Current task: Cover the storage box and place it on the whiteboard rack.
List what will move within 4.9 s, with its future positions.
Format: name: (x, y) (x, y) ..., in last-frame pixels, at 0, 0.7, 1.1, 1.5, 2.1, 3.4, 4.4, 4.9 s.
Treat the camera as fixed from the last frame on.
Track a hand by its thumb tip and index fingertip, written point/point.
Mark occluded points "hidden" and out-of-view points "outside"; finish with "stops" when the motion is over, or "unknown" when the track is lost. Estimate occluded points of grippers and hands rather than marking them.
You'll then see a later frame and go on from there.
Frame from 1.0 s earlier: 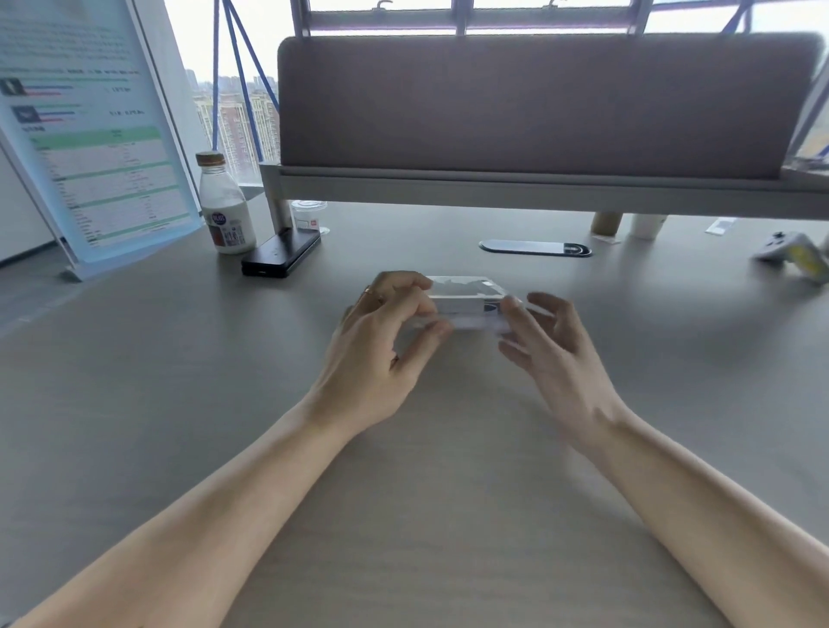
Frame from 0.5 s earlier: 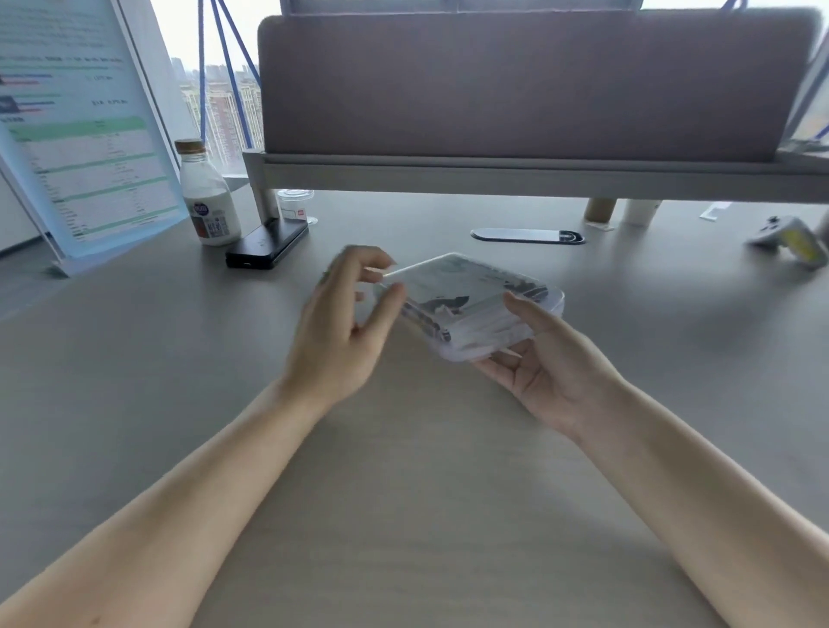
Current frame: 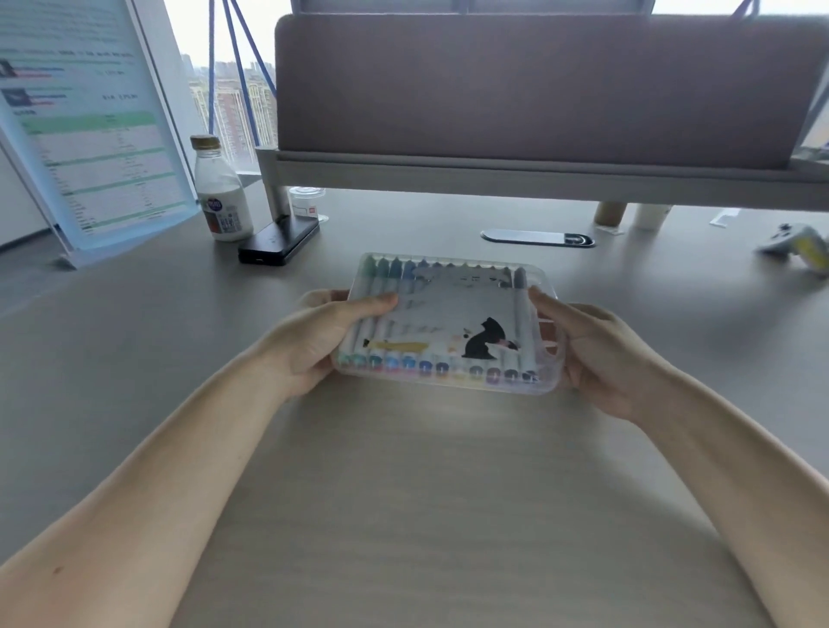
clear plastic box of colored markers: (449, 322) (431, 347) (308, 388) outside hidden hidden hidden hidden
left hand: (398, 306)/(401, 311) (362, 344)/(370, 342) (217, 414)/(205, 389) outside unknown
right hand: (530, 295)/(504, 314) (498, 354)/(497, 323) (386, 377)/(399, 350) (129, 442)/(156, 393) unknown

